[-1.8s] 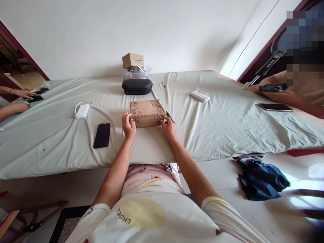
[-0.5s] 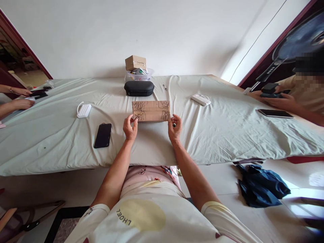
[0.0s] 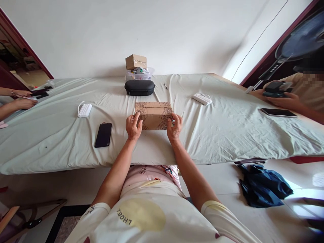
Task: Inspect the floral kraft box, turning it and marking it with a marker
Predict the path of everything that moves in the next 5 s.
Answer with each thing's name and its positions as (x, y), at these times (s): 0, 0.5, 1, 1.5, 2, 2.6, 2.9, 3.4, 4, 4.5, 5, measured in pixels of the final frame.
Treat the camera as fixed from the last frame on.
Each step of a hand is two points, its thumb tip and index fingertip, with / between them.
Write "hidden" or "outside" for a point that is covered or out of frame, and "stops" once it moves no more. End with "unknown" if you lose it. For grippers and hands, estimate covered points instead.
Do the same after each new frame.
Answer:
left hand: (141, 119)/(138, 113) (149, 122)/(152, 114) (147, 123)/(148, 113) (143, 122)/(142, 112) (140, 121)/(134, 109) (138, 123)/(132, 116) (138, 124)/(134, 119) (138, 119)/(133, 114) (146, 122)/(146, 116) (147, 124)/(150, 116) (139, 124)/(138, 113)
right hand: (170, 119)/(170, 113) (161, 121)/(158, 112) (162, 121)/(160, 112) (168, 121)/(169, 111) (163, 126)/(163, 119) (164, 127)/(163, 119) (164, 126)/(164, 119) (168, 120)/(170, 114) (167, 120)/(164, 117) (161, 123)/(157, 117) (165, 124)/(165, 114)

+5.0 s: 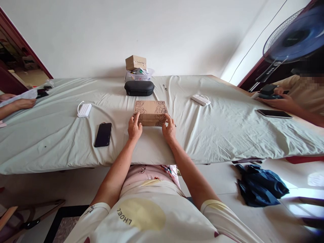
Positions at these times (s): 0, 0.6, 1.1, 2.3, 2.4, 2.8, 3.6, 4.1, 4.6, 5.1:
left hand: (139, 124)/(138, 113) (140, 126)/(138, 113) (138, 124)/(132, 113) (138, 119)/(133, 115) (137, 120)/(133, 114) (139, 120)/(136, 113) (153, 125)/(156, 116) (151, 125)/(155, 117) (142, 122)/(142, 113) (139, 124)/(135, 111)
right hand: (164, 124)/(164, 114) (161, 126)/(165, 114) (161, 126)/(166, 113) (165, 121)/(173, 112) (167, 121)/(173, 112) (167, 121)/(170, 114) (166, 120)/(168, 113) (157, 123)/(154, 115) (162, 122)/(161, 112) (163, 123)/(163, 112)

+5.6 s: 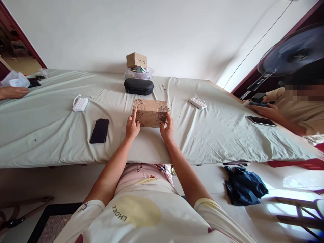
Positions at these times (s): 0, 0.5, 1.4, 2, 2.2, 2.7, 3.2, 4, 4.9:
left hand: (137, 122)/(134, 108) (137, 122)/(134, 109) (137, 120)/(132, 108) (137, 118)/(136, 113) (138, 118)/(136, 113) (135, 117)/(135, 111) (148, 123)/(145, 114) (138, 119)/(140, 114) (147, 123)/(146, 118)
right hand: (162, 123)/(167, 113) (166, 125)/(166, 121) (161, 127)/(162, 121) (168, 119)/(170, 117) (169, 119)/(168, 119) (162, 122)/(161, 119) (150, 128)/(147, 121) (161, 121)/(160, 122) (151, 129)/(148, 121)

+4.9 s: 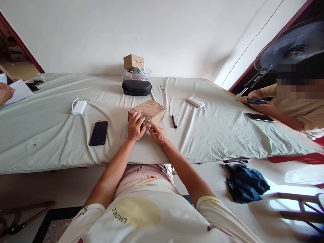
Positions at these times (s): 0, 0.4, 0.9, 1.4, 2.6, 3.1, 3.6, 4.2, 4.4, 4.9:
left hand: (146, 124)/(145, 119) (141, 122)/(144, 119) (136, 120)/(135, 113) (137, 127)/(134, 123) (134, 125)/(133, 122) (133, 124)/(133, 123) (134, 121)/(132, 118) (135, 118)/(134, 115) (135, 118)/(132, 113) (150, 127)/(144, 116)
right hand: (150, 129)/(147, 121) (157, 123)/(158, 115) (160, 123)/(162, 117) (161, 127)/(161, 125) (160, 125)/(162, 121) (161, 126)/(162, 120) (163, 123)/(165, 117) (165, 121)/(164, 118) (161, 122)/(161, 120) (151, 127)/(148, 122)

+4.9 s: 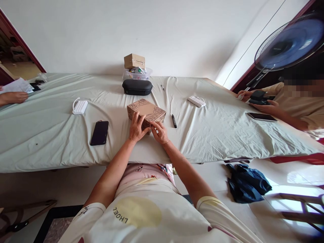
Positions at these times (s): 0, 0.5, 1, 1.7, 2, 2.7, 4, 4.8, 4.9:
left hand: (150, 127)/(145, 115) (143, 123)/(145, 117) (136, 119)/(137, 113) (142, 121)/(146, 118) (138, 119)/(140, 116) (139, 127)/(135, 119) (134, 119)/(134, 119) (138, 124)/(135, 122) (138, 124)/(135, 123)
right hand: (152, 127)/(148, 122) (163, 121)/(164, 115) (152, 127)/(151, 123) (155, 124)/(156, 116) (164, 121)/(168, 114) (162, 127)/(163, 125) (164, 122)/(165, 117) (162, 125)/(164, 120) (162, 125)/(164, 119)

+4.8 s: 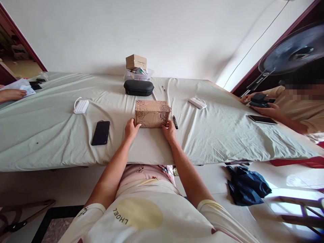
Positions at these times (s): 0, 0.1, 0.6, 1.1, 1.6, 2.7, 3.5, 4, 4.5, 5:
left hand: (139, 124)/(136, 123) (139, 124)/(136, 123) (136, 119)/(133, 119) (137, 118)/(133, 114) (140, 120)/(136, 113) (140, 121)/(143, 117) (146, 125)/(148, 120) (140, 122)/(144, 119) (145, 126)/(136, 115) (142, 126)/(136, 118)
right hand: (163, 126)/(165, 120) (163, 126)/(166, 120) (165, 122)/(169, 116) (165, 122)/(166, 119) (159, 126)/(158, 122) (164, 122)/(164, 118) (152, 129)/(150, 122) (164, 121)/(170, 116) (158, 126)/(164, 122) (159, 127)/(166, 119)

